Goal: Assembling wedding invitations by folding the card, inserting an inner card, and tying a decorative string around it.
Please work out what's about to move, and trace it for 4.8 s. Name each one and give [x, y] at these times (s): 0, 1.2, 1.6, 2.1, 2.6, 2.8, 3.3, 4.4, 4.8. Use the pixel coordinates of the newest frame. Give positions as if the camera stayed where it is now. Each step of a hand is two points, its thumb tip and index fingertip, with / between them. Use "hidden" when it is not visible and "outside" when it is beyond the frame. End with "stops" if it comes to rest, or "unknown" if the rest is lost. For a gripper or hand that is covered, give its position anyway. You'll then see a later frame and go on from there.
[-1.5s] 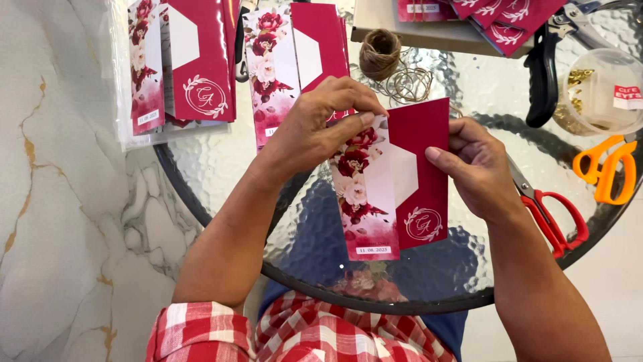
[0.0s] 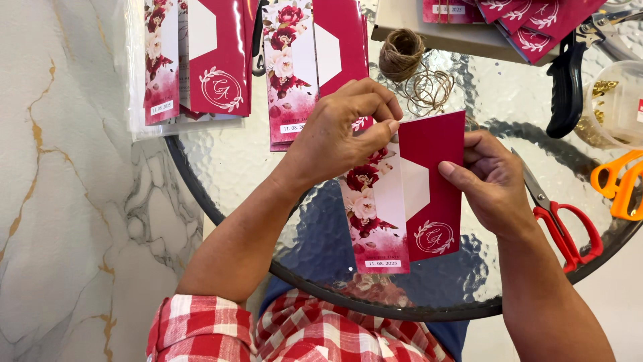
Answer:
left hand: [395, 124]/[390, 134] [393, 112]/[387, 121] [396, 119]/[385, 127] [393, 113]/[384, 138] [395, 118]/[390, 135] [399, 126]/[390, 135] [393, 114]/[387, 130] [396, 120]/[386, 132] [392, 124]/[381, 129]

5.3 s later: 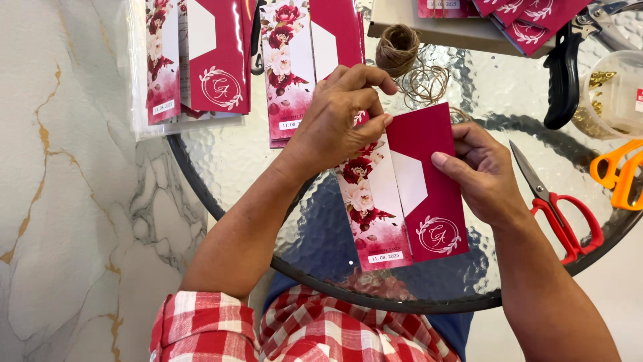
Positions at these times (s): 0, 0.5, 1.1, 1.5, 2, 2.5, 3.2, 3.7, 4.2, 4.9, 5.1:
burgundy floral invitation card: [400, 187] [401, 184] [404, 181] [411, 175] [413, 177] [412, 175] [411, 175] [410, 177] [408, 180] stops
left hand: [388, 119]/[376, 124] [382, 97]/[381, 91] [381, 105]/[386, 86] [388, 121]/[393, 94] [393, 130]/[400, 103] [378, 104]/[380, 98] [385, 107]/[392, 105] [389, 109]/[399, 106] [392, 106]/[397, 109] [396, 112]/[389, 128] [396, 112]/[387, 127]
right hand: [439, 156]/[438, 139] [443, 155]/[441, 136] [448, 150]/[447, 132] [454, 145]/[455, 125] [451, 146]/[453, 128] [455, 143]/[456, 127] [454, 143]/[455, 126] [451, 145]/[450, 127] [448, 146]/[449, 127] stops

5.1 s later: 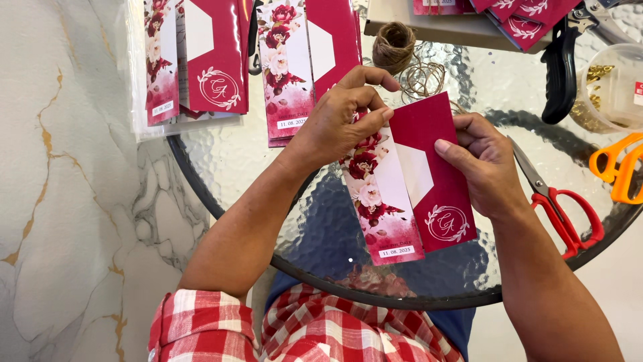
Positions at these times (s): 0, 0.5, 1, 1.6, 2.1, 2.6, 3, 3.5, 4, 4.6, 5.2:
burgundy floral invitation card: [404, 179] [404, 180] [404, 180] [404, 178] [404, 178] [404, 178] [405, 179] [405, 178] [405, 175] [407, 174] [410, 95]
left hand: [391, 109]/[383, 124] [390, 109]/[379, 125] [390, 110]/[380, 124] [388, 107]/[387, 120] [382, 96]/[379, 119] [383, 105]/[379, 120] [388, 113]/[381, 122] [388, 108]/[378, 122] [384, 95]/[382, 82] [397, 140]/[400, 82] [321, 59]/[312, 35]
right hand: [441, 144]/[442, 126] [440, 144]/[441, 127] [441, 145]/[441, 127] [437, 142]/[438, 126] [438, 142]/[439, 127] [439, 141]/[440, 126] [438, 143]/[439, 126] [443, 144]/[442, 124] [441, 139]/[442, 124] [442, 138]/[444, 123] [543, 104]/[550, 84]

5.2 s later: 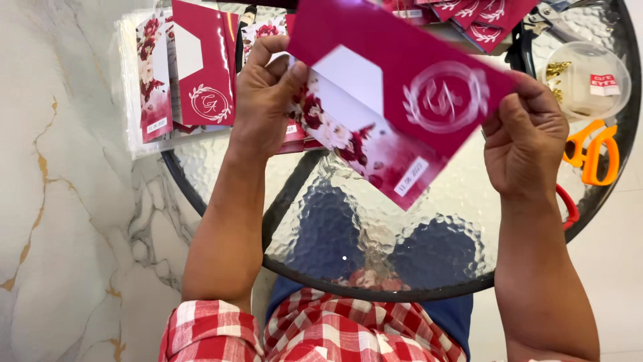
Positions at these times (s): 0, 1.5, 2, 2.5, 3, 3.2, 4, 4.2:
burgundy floral invitation card: [387, 96] [493, 211] [404, 109] [433, 191] [420, 211] [422, 216] [423, 210] [423, 210]
jute twine strand: hidden [414, 112] [461, 219] outside [412, 318] [433, 186] [413, 183] [413, 184]
left hand: [303, 67]/[294, 47] [462, 176]/[474, 138] [393, 92]/[402, 62] [406, 131]/[422, 87] [414, 159]/[442, 122] [410, 156]/[444, 129] [404, 58]/[399, 59] [404, 46]/[400, 50]
right hand: [507, 96]/[512, 77] [562, 252]/[551, 245] [514, 313]/[509, 309] outside [458, 297]/[449, 291] [413, 186]/[411, 185] [414, 173]/[415, 174] [415, 173]/[416, 174]

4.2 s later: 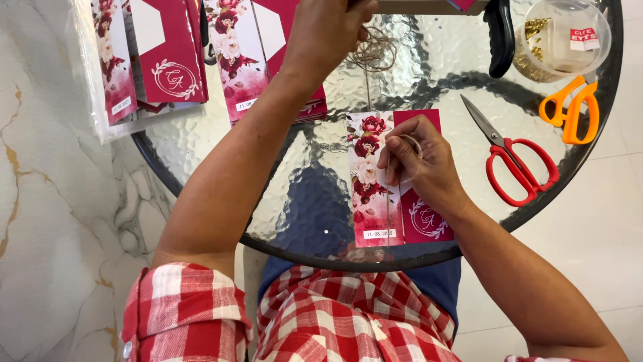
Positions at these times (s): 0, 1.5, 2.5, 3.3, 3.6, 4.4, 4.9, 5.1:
jute twine strand: [388, 151] [392, 159] [392, 158] [390, 157] [391, 147] [378, 176] [384, 179] [389, 173]
left hand: [373, 4]/[369, 9] [367, 87]/[377, 75] [355, 98]/[371, 78] [376, 82]/[378, 84] [383, 139]/[385, 135] [385, 154]/[380, 161] [393, 151]/[389, 142] [388, 127]/[391, 121]
right hand: [391, 140]/[392, 140] [392, 132]/[394, 135] [394, 131]/[394, 133] [394, 130]/[394, 133] [400, 121]/[392, 124] [405, 178]/[401, 179] [376, 231]/[378, 231] [373, 242]/[372, 239]

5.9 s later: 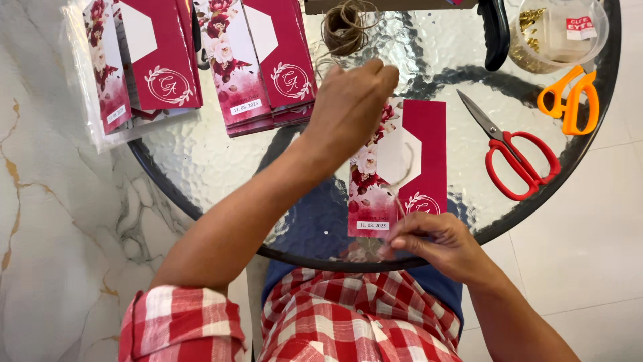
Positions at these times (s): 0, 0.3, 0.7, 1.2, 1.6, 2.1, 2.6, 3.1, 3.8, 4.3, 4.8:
jute twine strand: [400, 183] [401, 178] [386, 192] [375, 148] [375, 125] [381, 151] [377, 148] [382, 154] [372, 178] [388, 162] [429, 190]
left hand: [381, 86]/[379, 98] [368, 136]/[369, 107] [366, 148]/[369, 139] [357, 133]/[367, 120] [373, 65]/[388, 48] [363, 154]/[376, 127] [367, 176]/[383, 162] [386, 181]/[378, 171] [385, 175]/[381, 173] [374, 95]/[379, 91] [379, 62]/[386, 59]
right hand: [396, 244]/[386, 242] [388, 218]/[380, 213] [393, 180]/[388, 176] [381, 116]/[377, 117] [375, 125]/[372, 122] [386, 113]/[381, 114] [386, 109]/[383, 113] [388, 106]/[385, 113] [370, 204]/[374, 197] [381, 232]/[379, 235] [382, 252]/[378, 251]

